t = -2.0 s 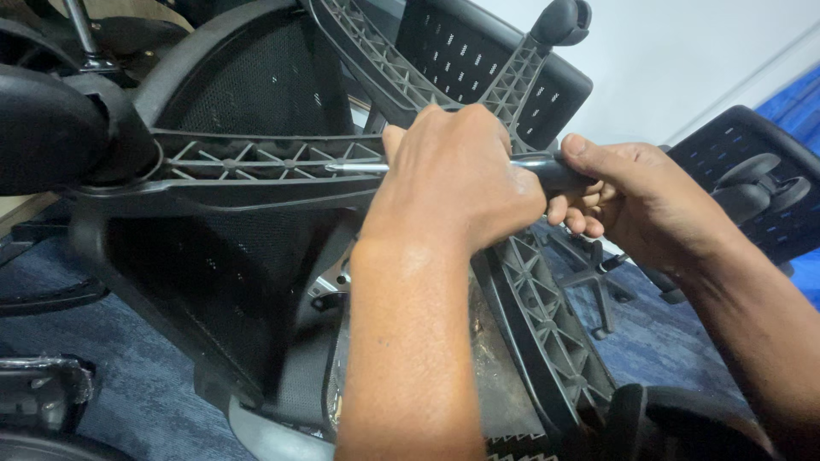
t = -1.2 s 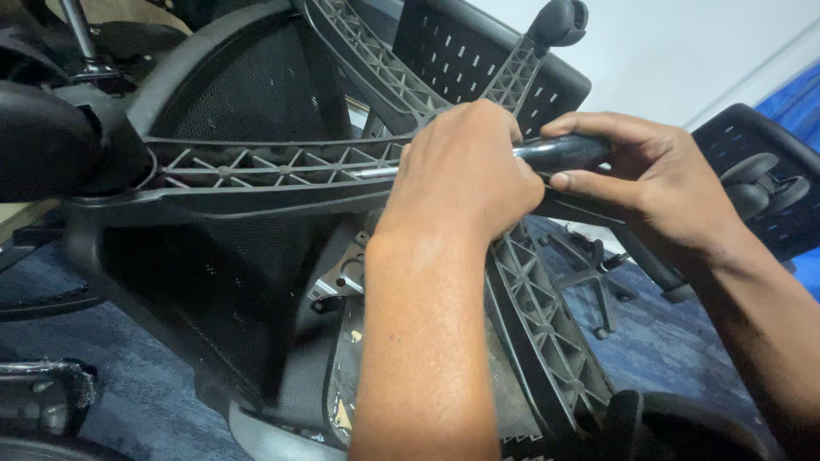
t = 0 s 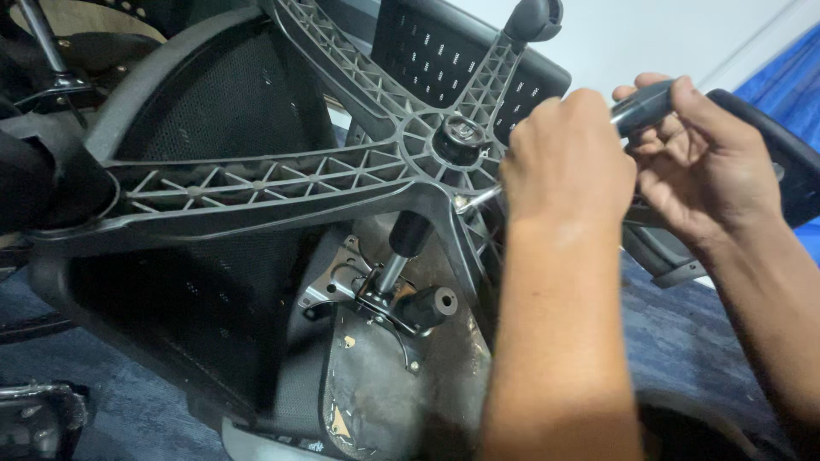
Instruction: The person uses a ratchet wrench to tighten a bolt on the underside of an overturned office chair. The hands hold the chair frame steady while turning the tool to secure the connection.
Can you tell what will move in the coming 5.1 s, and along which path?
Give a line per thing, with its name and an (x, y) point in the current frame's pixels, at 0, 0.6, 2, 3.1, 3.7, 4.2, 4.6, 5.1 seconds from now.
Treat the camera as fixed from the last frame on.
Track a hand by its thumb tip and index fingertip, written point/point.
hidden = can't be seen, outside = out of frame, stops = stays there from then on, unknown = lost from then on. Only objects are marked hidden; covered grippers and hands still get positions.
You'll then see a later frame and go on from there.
black-handled screwdriver: (620, 119) (596, 137) (548, 109) (470, 131) (472, 150) (481, 141) (478, 135) (466, 146)
left hand: (610, 138)/(596, 126) (571, 162)/(577, 157) (510, 147)/(523, 109) (445, 152)/(454, 113) (439, 152)/(457, 127) (445, 133)/(456, 117) (446, 174)/(445, 145) (436, 154)/(433, 126)
right hand: (688, 82)/(649, 84) (651, 104)/(622, 94) (622, 110)/(625, 54) (549, 132)/(533, 89) (534, 119)/(496, 138) (554, 116)/(515, 113) (529, 153)/(507, 104) (535, 134)/(500, 133)

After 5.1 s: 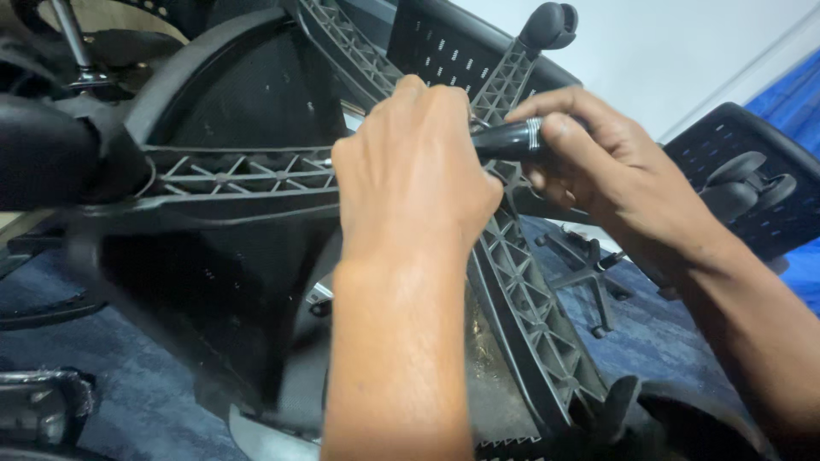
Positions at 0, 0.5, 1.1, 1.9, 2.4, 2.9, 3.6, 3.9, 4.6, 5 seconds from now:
black-handled screwdriver: (487, 142) (472, 147) (485, 143) (487, 136) (476, 154) (479, 155) (477, 152) (479, 154) (575, 97) (599, 96)
left hand: (458, 148)/(457, 120) (438, 142)/(443, 120) (465, 153)/(458, 131) (466, 154)/(447, 147) (469, 167)/(457, 136) (447, 148)/(452, 132) (432, 134)/(440, 129) (443, 192)/(442, 168) (531, 117)/(525, 82) (505, 153)/(524, 141)
right hand: (554, 132)/(519, 131) (551, 97)/(506, 142) (573, 85)/(517, 140) (567, 92)/(527, 154) (559, 94)/(501, 151) (558, 118)/(512, 149) (578, 94)/(499, 150) (542, 123)/(520, 148) (656, 42)/(622, 75) (707, 21)/(645, 39)

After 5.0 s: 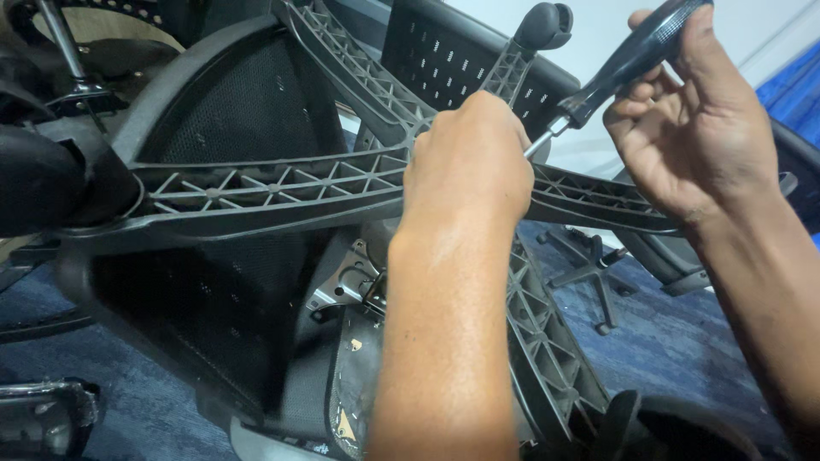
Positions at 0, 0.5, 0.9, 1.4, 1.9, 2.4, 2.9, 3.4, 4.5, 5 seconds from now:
black-handled screwdriver: (592, 97) (544, 78) (547, 76) (543, 77) (538, 77) (541, 71) (508, 44) (492, 64) (409, 90) (448, 65)
left hand: (498, 159)/(517, 145) (501, 156)/(505, 135) (500, 163)/(500, 132) (495, 166)/(494, 132) (494, 163)/(479, 157) (483, 166)/(446, 90) (518, 55)/(508, 23) (509, 90)/(498, 53) (449, 78)/(399, 71) (471, 76)/(443, 42)
right hand: (703, 18)/(639, 37) (529, 117)/(517, 90) (529, 114)/(521, 66) (528, 121)/(516, 68) (516, 132)/(506, 80) (524, 121)/(510, 86) (486, 153)/(480, 139) (485, 172)/(476, 180) (472, 186)/(458, 161) (488, 189)/(470, 178)

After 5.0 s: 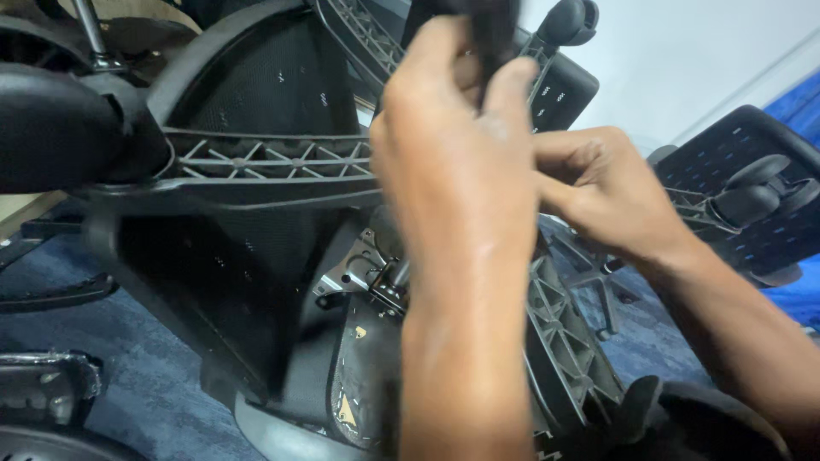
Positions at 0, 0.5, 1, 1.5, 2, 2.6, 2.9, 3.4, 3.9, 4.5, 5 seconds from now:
black-handled screwdriver: (492, 54) (542, 51) (546, 61) (552, 67) (530, 65) (537, 62) (568, 68) (561, 70) (583, 75) (575, 67) (557, 67)
left hand: (523, 60)/(497, 27) (541, 90)/(539, 27) (522, 114)/(524, 63) (535, 119)/(517, 101) (511, 133)/(524, 98) (517, 126)/(522, 105) (525, 132)/(520, 105) (541, 121)/(527, 94) (550, 126)/(540, 108) (544, 118)/(523, 101) (526, 132)/(530, 95)
right hand: (515, 181)/(498, 170) (524, 173)/(516, 173) (525, 171)/(503, 158) (516, 165)/(504, 162) (515, 169)/(494, 160) (516, 162)/(495, 164) (524, 168)/(507, 159) (525, 174)/(507, 175) (521, 174)/(513, 177) (529, 168)/(518, 149) (523, 163)/(503, 159)

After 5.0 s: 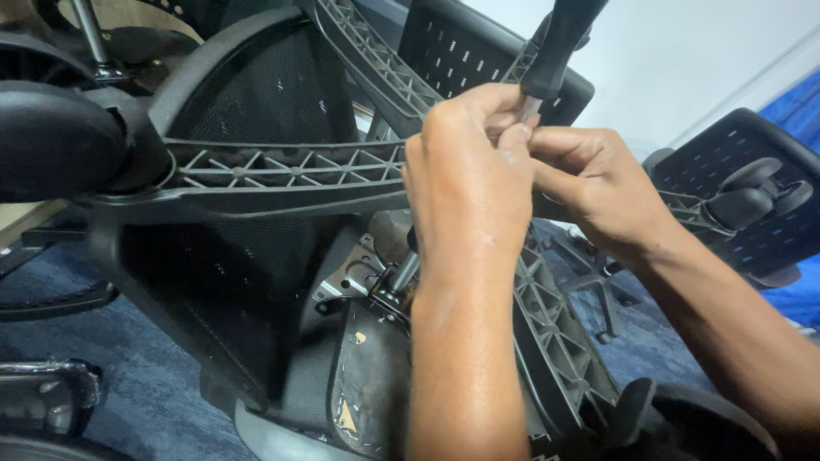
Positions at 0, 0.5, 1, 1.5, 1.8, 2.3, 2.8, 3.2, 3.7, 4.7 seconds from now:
black-handled screwdriver: (548, 69) (541, 77) (524, 68) (489, 63) (444, 76) (519, 64) (554, 41) (555, 40) (548, 31) (561, 43)
left hand: (518, 134)/(522, 97) (540, 119)/(507, 84) (554, 73)/(520, 55) (512, 63)/(491, 46) (489, 68)/(432, 41) (552, 62)/(504, 31) (565, 53)/(545, 22) (556, 59)/(528, 10) (569, 40)/(542, 27) (611, 41)/(548, 24)
right hand: (517, 164)/(496, 160) (508, 171)/(506, 167) (505, 182)/(495, 148) (497, 183)/(481, 157) (496, 181)/(482, 162) (515, 181)/(505, 170) (525, 173)/(524, 178) (519, 178)/(518, 189) (522, 178)/(518, 120) (520, 189)/(514, 162)

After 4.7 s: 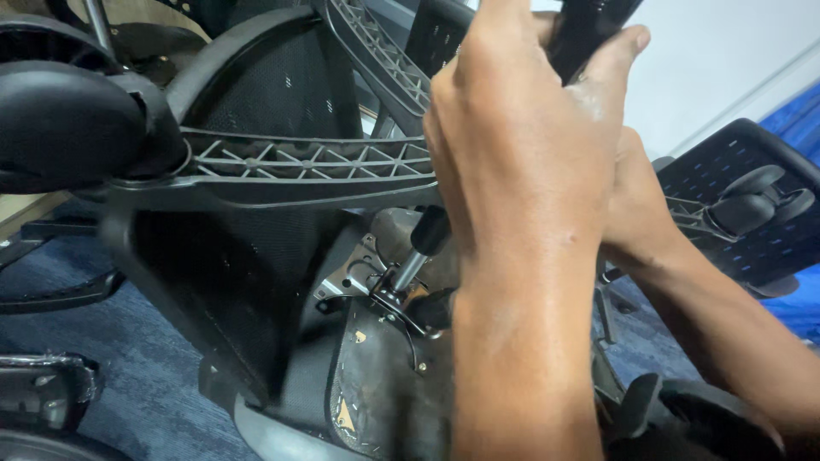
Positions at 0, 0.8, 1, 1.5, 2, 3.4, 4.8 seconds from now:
black-handled screwdriver: (579, 44) (524, 104) (508, 99) (510, 92) (535, 68) (564, 97) (575, 89)
left hand: (631, 42)/(569, 24) (586, 123)/(555, 72) (556, 108)/(523, 75) (529, 133)/(494, 35) (587, 86)/(521, 58) (546, 127)/(547, 75) (615, 99)/(541, 32)
right hand: (532, 188)/(526, 161) (507, 183)/(534, 162) (516, 205)/(497, 199) (510, 173)/(509, 183) (526, 186)/(514, 176) (527, 175)/(543, 170) (536, 160)/(533, 153)

